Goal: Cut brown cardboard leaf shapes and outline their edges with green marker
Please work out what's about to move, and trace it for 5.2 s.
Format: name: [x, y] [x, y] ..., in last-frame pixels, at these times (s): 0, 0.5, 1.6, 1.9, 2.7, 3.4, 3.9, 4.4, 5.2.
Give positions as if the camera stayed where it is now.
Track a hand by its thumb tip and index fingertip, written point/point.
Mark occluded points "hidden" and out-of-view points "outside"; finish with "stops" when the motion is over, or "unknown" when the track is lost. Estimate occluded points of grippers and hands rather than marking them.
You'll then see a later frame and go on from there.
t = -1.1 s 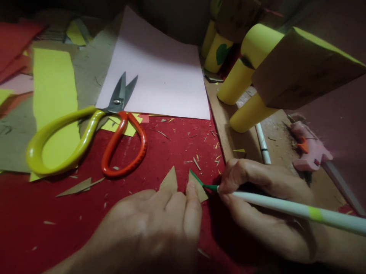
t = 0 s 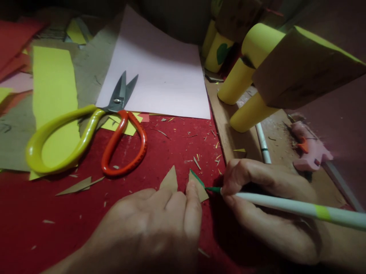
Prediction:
white marker with green tip: [299, 209] [298, 206] [282, 207] [290, 206] [290, 211] [300, 212] [297, 213] [300, 215] [301, 217]
right hand: [233, 195]/[236, 205] [234, 193]/[237, 205] [220, 188]/[222, 194] [226, 186]/[228, 196] [226, 190]/[226, 200] [234, 198]/[236, 211] [233, 202]/[234, 210] [237, 206]/[239, 218] [234, 197]/[240, 216]

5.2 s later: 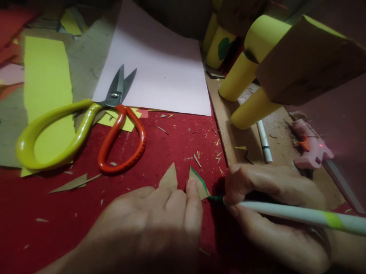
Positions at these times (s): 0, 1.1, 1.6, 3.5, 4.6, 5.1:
white marker with green tip: [307, 215] [303, 209] [306, 207] [307, 215] [305, 211] [307, 210]
right hand: [236, 195]/[242, 215] [236, 194]/[237, 208] [237, 191]/[238, 208] [239, 204]/[244, 215] [242, 200]/[247, 214] [240, 199]/[245, 213]

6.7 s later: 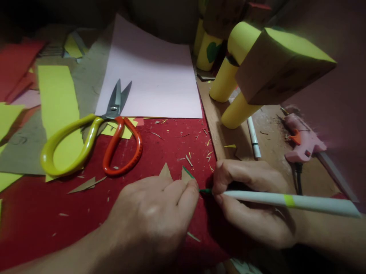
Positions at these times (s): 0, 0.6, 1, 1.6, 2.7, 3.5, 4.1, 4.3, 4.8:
white marker with green tip: [278, 199] [272, 199] [278, 195] [274, 204] [265, 197] [274, 202] [284, 196] [280, 196] [276, 200]
left hand: [191, 199]/[196, 186] [191, 200]/[195, 191] [188, 194]/[196, 182] [186, 200]/[188, 193] [186, 197]/[186, 197] [175, 192]/[182, 196] stops
right hand: [225, 193]/[225, 204] [220, 190]/[221, 200] [225, 191]/[225, 200] [223, 195]/[224, 206] [212, 186]/[214, 194] [219, 193]/[219, 204] [227, 195]/[228, 207] [223, 192]/[226, 203] [221, 192]/[222, 202]

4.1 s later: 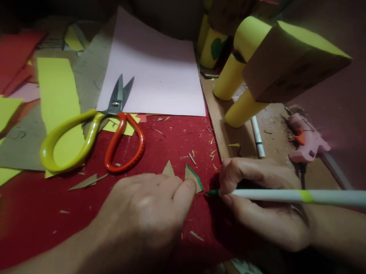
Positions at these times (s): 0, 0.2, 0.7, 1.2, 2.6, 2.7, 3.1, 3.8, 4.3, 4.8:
white marker with green tip: [292, 196] [289, 195] [284, 199] [283, 199] [260, 190] [260, 190] [266, 191] [261, 190] stops
left hand: [182, 190]/[187, 197] [182, 190]/[187, 196] [180, 190]/[186, 195] [181, 193]/[188, 196] [182, 199]/[193, 187] [183, 199]/[193, 189] [179, 192]/[188, 185] [181, 188]/[189, 170] [179, 189]/[190, 172] [182, 192]/[190, 176]
right hand: [232, 194]/[234, 206] [228, 191]/[231, 202] [226, 190]/[228, 201] [227, 194]/[229, 205] [207, 182]/[208, 182] stops

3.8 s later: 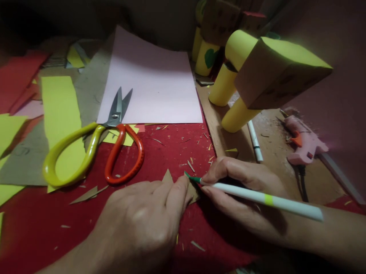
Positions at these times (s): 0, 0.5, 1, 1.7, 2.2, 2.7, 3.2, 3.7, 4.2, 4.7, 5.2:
white marker with green tip: [259, 197] [261, 196] [261, 196] [256, 199] [263, 202] [268, 202] [262, 200] [270, 204] [269, 202] [274, 205] [278, 206]
left hand: [180, 198]/[188, 179] [178, 198]/[188, 181] [181, 202]/[189, 184] [182, 200]/[189, 185] [179, 197]/[188, 184] [182, 200]/[190, 183] [179, 202]/[189, 184] [177, 200]/[187, 183] [180, 200]/[189, 183] [180, 198]/[188, 184] [182, 196]/[189, 186]
right hand: [207, 189]/[208, 191] [208, 187]/[209, 190] [208, 188]/[207, 190] [207, 191]/[207, 193] [210, 190]/[214, 198] [215, 190]/[217, 199] [210, 191]/[212, 197] [216, 192]/[216, 202] [213, 190]/[214, 199] [219, 195]/[220, 206] [222, 197]/[223, 208]

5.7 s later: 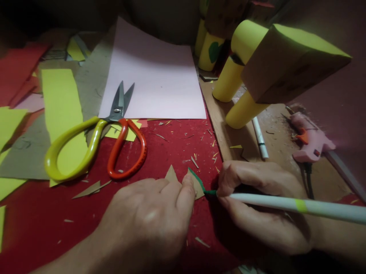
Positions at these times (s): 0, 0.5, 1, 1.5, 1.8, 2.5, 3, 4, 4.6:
white marker with green tip: [289, 204] [288, 199] [283, 201] [289, 203] [290, 206] [291, 195] [291, 197] [288, 193] [279, 172]
right hand: [230, 196]/[232, 207] [226, 190]/[229, 202] [223, 191]/[226, 201] [228, 194]/[231, 205] [232, 195]/[233, 207] [227, 187]/[231, 200] [229, 190]/[232, 203] [225, 185]/[230, 196] [220, 177]/[225, 181]

